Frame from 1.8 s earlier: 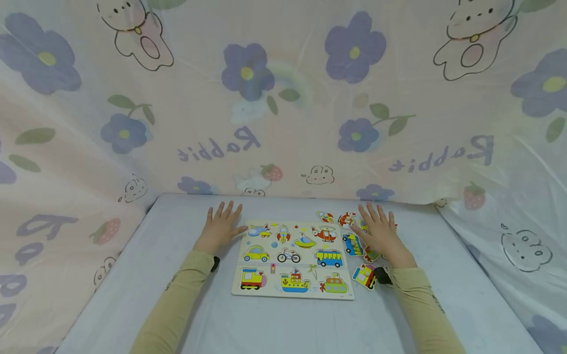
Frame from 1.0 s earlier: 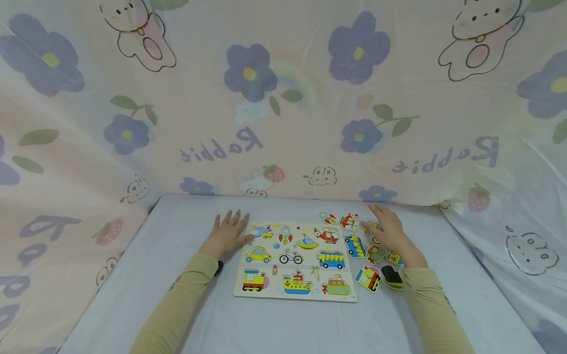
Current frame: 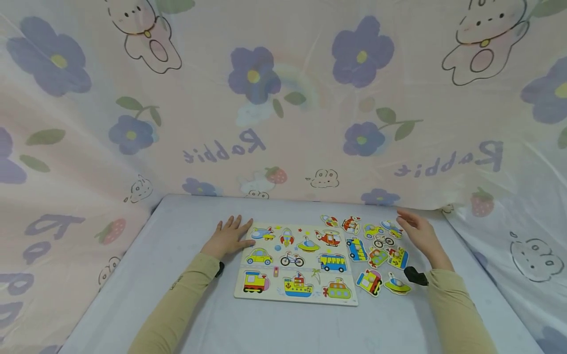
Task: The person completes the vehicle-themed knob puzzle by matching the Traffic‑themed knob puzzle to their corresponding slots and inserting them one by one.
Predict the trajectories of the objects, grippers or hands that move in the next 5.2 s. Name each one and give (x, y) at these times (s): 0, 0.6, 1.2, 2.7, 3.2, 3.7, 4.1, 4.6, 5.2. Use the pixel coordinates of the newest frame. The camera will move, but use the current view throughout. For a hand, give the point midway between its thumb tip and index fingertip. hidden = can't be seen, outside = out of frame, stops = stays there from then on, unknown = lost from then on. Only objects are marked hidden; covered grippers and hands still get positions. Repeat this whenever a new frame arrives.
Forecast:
blue and yellow airplane puzzle piece: (392, 228) (392, 228) (392, 228) (390, 227) (390, 229) (383, 221) (362, 220) (330, 220) (294, 228)
right hand: (403, 215) (407, 221) (403, 225) (397, 226) (398, 226) (391, 220) (367, 218) (334, 218) (299, 225)

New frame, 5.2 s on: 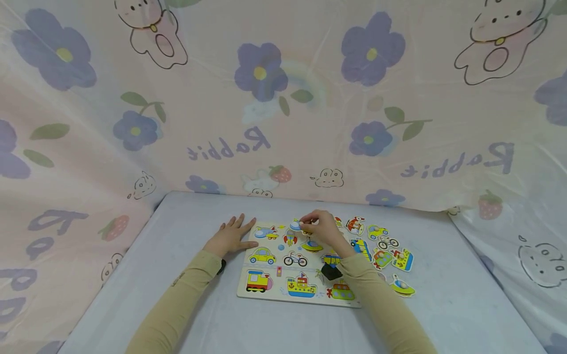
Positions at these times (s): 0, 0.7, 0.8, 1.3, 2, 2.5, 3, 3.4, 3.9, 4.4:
blue and yellow airplane puzzle piece: (298, 227) (278, 234) (275, 234) (266, 236) stops
right hand: (303, 225) (281, 231) (278, 231) (270, 232) (269, 230) (266, 231) (265, 231) (267, 231) (271, 227) (286, 220)

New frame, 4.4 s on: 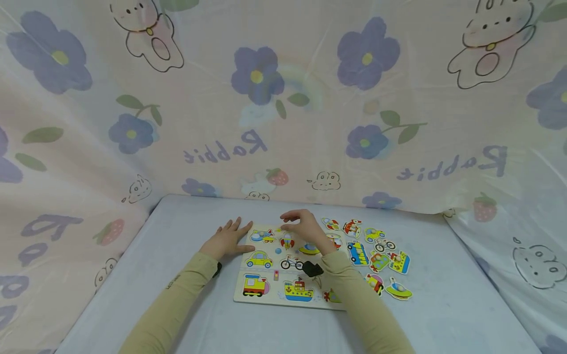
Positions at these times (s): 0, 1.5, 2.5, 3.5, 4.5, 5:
right hand: (283, 223) (337, 220) (334, 223) (334, 223) (336, 225) (328, 230)

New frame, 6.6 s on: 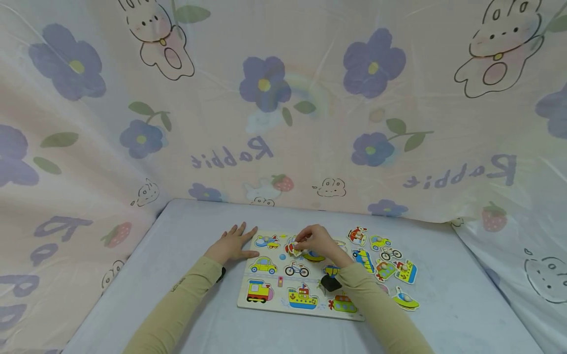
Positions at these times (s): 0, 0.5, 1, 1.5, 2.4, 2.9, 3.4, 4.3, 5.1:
right hand: (297, 246) (294, 250) (294, 248) (294, 248) (296, 245) (313, 240) (340, 243) (384, 267) (405, 296)

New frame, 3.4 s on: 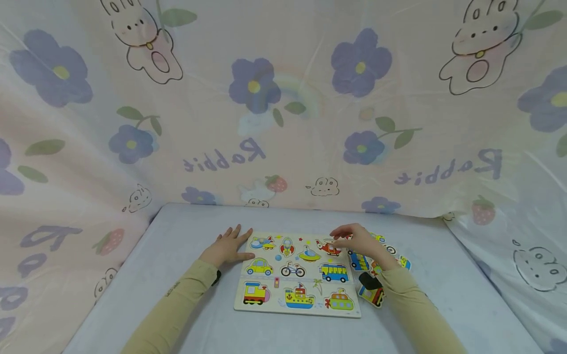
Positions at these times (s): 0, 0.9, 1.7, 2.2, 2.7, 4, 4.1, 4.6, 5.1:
yellow and blue flying saucer puzzle piece: (400, 296) (400, 296) (400, 296) (399, 296) (398, 295) (375, 267) (370, 265) (348, 253) (325, 251)
right hand: (334, 242) (378, 264) (400, 292) (402, 294) (404, 295) (382, 267) (377, 264) (353, 253) (330, 251)

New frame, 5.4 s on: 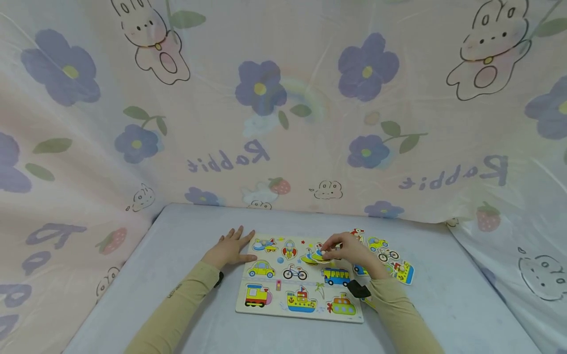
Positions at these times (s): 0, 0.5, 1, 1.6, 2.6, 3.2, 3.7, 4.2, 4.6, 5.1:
right hand: (324, 256) (317, 258) (316, 261) (314, 259) (335, 250) (352, 245) (364, 239) (360, 237) stops

